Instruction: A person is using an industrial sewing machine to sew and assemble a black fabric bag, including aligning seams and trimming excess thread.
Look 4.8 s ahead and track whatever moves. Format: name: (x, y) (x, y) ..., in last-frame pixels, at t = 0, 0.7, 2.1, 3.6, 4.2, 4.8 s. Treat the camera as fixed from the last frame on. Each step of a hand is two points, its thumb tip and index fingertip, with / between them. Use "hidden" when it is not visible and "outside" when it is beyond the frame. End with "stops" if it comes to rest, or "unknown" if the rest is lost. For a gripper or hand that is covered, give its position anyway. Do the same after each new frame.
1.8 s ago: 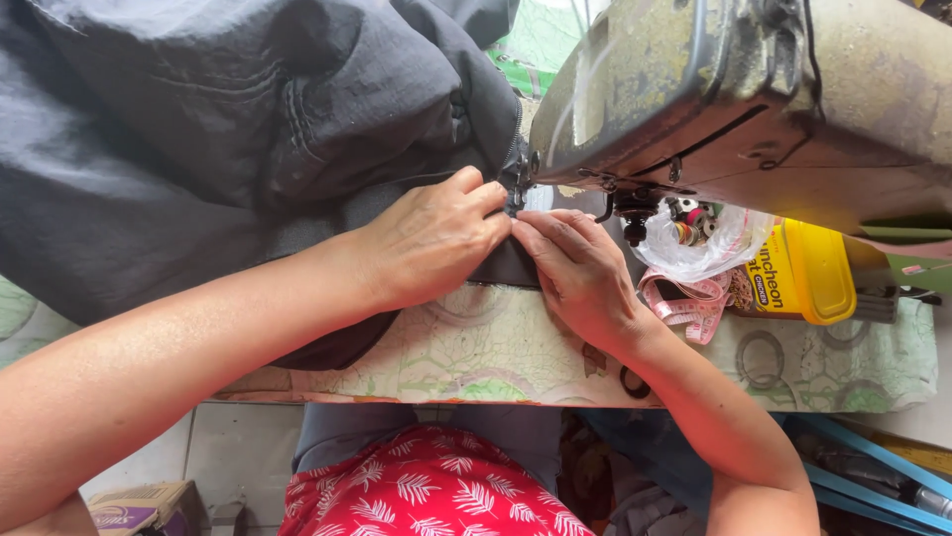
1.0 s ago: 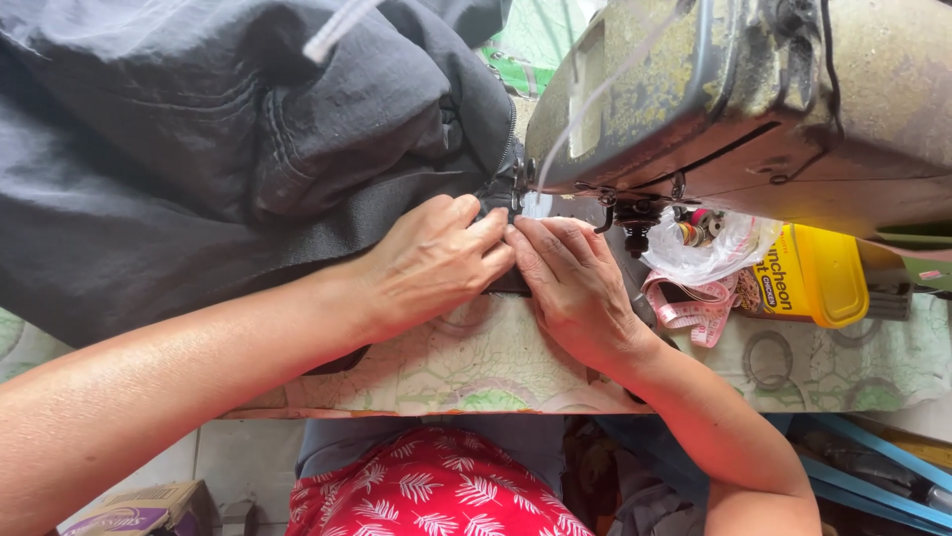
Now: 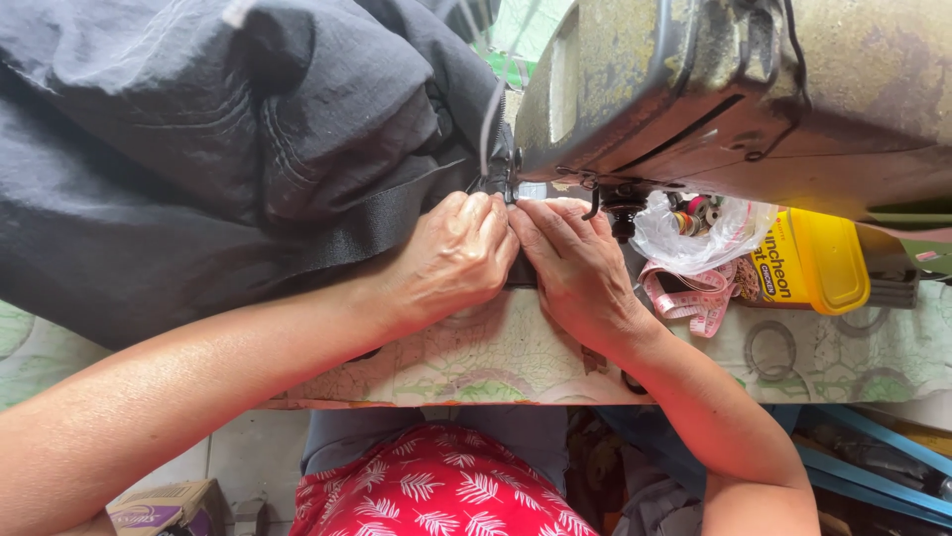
black fabric bag: (245, 141) (252, 137) (237, 131) (198, 138) (199, 143) (171, 157)
left hand: (513, 229)/(503, 225) (475, 252)/(486, 232) (495, 185)/(494, 189) (483, 172)/(476, 190) (493, 177)/(484, 189) (467, 204)/(455, 214)
right hand: (542, 243)/(514, 214) (545, 249)/(510, 219) (570, 234)/(539, 208) (916, 338)/(917, 307) unknown

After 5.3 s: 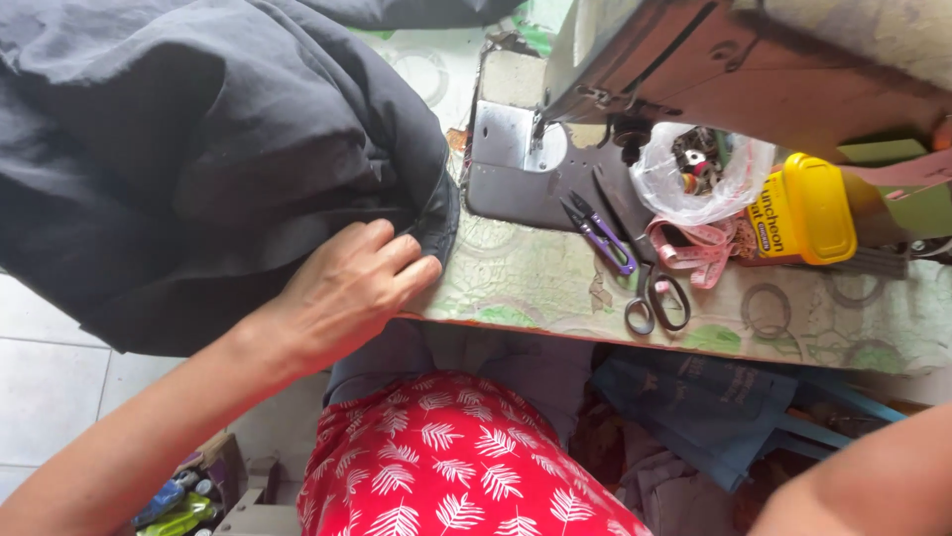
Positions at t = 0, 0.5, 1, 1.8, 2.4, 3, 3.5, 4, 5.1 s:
black fabric bag: (223, 164) (195, 192) (170, 209) (140, 225) (156, 237) (182, 218) (186, 228) (175, 235) (188, 252)
purple thread snips: (601, 234) (596, 222) (458, 289) (500, 252) (504, 261) (523, 292) (544, 302) (501, 290) (573, 245)
left hand: (424, 279)/(416, 271) (403, 280)/(403, 277) (394, 291)/(397, 279) (371, 323)/(374, 317) (374, 384)/(357, 373) (486, 262)/(452, 273) (484, 287)/(468, 273) (488, 280)/(475, 272) (357, 330)/(354, 301)
right hand: (878, 265)/(882, 241) (601, 234)/(597, 222) (456, 298)/(459, 283) (450, 259)/(465, 222) (467, 266)/(474, 285) (490, 285)/(491, 300) (514, 318)/(519, 296) (479, 302)/(480, 304) (443, 337)/(446, 315)

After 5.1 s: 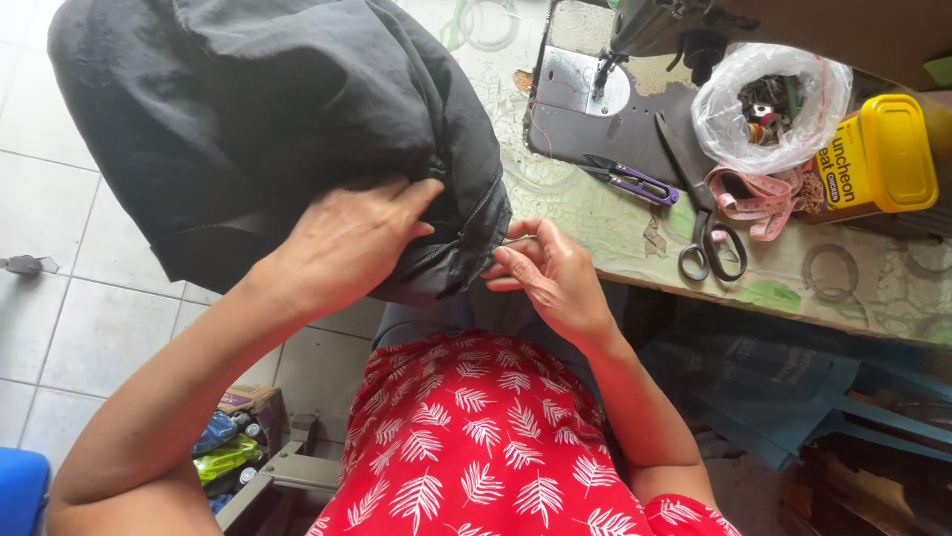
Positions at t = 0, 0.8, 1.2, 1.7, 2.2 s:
black fabric bag: (290, 141) (280, 143) (279, 145) (280, 163) (251, 193)
left hand: (426, 232)/(425, 204) (432, 223)/(434, 134) (444, 228)/(441, 126) (495, 302)/(491, 164) (406, 300)/(396, 218)
right hand: (502, 253)/(505, 237) (505, 226)/(509, 202) (507, 229)/(518, 203) (468, 231)/(478, 192) (493, 248)/(465, 222)

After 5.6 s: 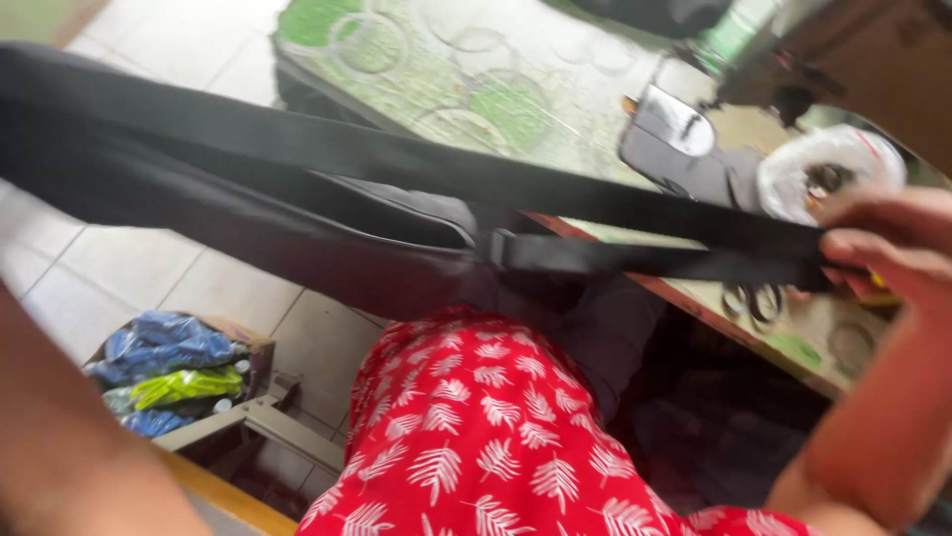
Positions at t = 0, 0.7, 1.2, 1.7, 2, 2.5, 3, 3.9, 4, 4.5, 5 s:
black fabric bag: (283, 208) (425, 249) (404, 234) (419, 229) (397, 213) (399, 230) (401, 233) (401, 207) (402, 210) (403, 210) (411, 211)
right hand: (828, 248)/(819, 244) (578, 296)/(560, 262) (470, 269)/(471, 256) (496, 263)/(488, 237) (488, 249)/(488, 236) (473, 274)/(463, 270) (482, 267)/(470, 269) (450, 294)/(431, 277) (475, 265)/(466, 251) (474, 261)/(476, 241) (482, 253)/(478, 258)

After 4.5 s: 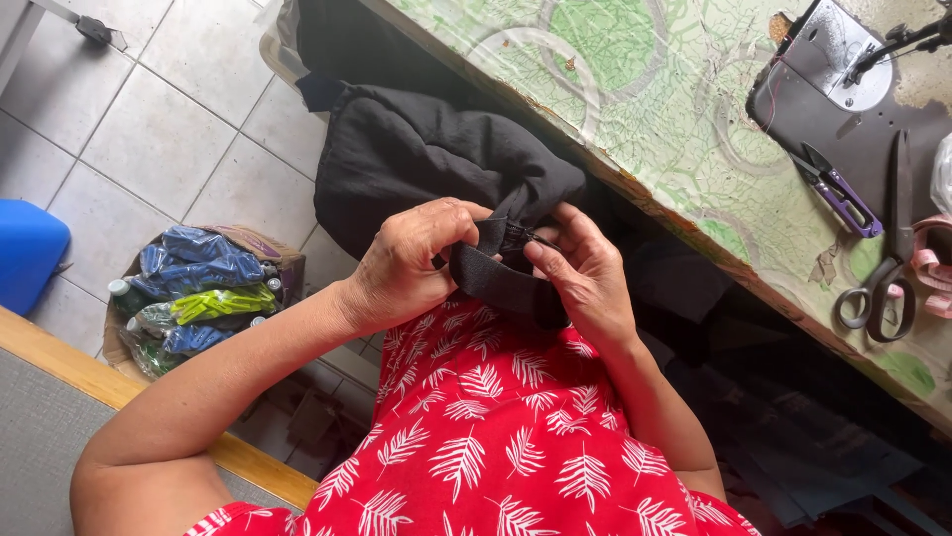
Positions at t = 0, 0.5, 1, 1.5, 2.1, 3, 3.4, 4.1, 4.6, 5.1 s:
black fabric bag: (446, 179) (458, 189) (454, 194) (448, 181) (567, 244) (560, 215) (553, 222) (515, 218) (526, 226) (531, 232)
left hand: (488, 252)/(472, 252) (478, 318)/(491, 255) (528, 251)/(530, 204) (400, 133)/(369, 91) (421, 131)/(424, 122) (592, 265)/(592, 261) (531, 252)/(563, 233) (617, 269)/(623, 264) (540, 246)/(538, 236) (508, 237)/(515, 230)
right hand: (529, 245)/(534, 215) (542, 241)/(537, 245) (535, 275)/(532, 279) (617, 289)/(610, 292) (724, 327)/(725, 338) (676, 302)/(682, 308) (629, 307)/(662, 278) (639, 299)/(674, 277) (675, 288)/(710, 278) (687, 292)/(727, 286)

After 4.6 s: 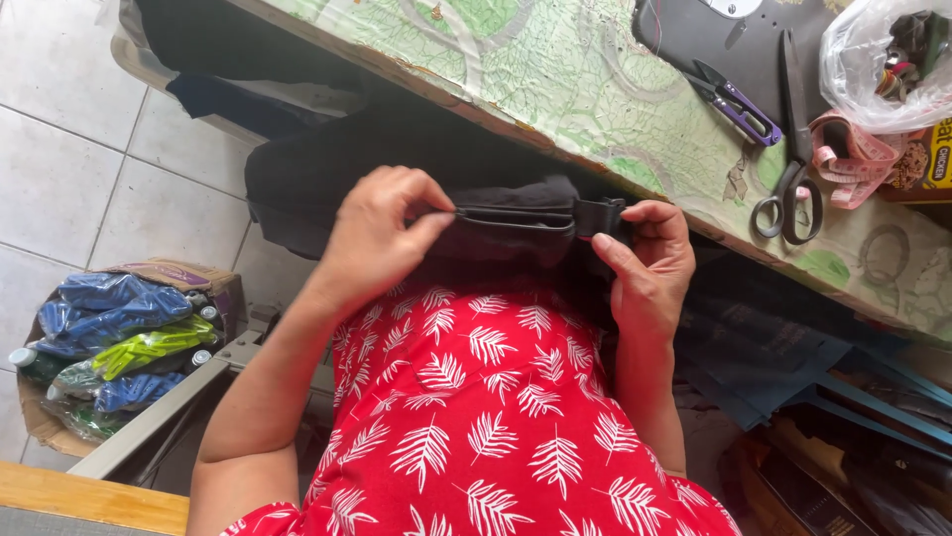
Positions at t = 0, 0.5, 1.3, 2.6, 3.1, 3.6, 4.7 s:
black fabric bag: (431, 201) (438, 207) (449, 220) (431, 197) (426, 199) (417, 192) (404, 163)
left hand: (450, 220)/(444, 210) (413, 218)/(419, 209) (340, 206)/(338, 187) (529, 236)/(529, 231) (522, 248)/(522, 235) (505, 235)/(511, 225) (508, 286)/(501, 266)
right hand: (596, 235)/(629, 217) (610, 236)/(647, 222) (642, 250)/(677, 241) (551, 245)/(571, 224) (543, 252)/(563, 232) (526, 233)/(524, 214) (506, 174)/(476, 121)

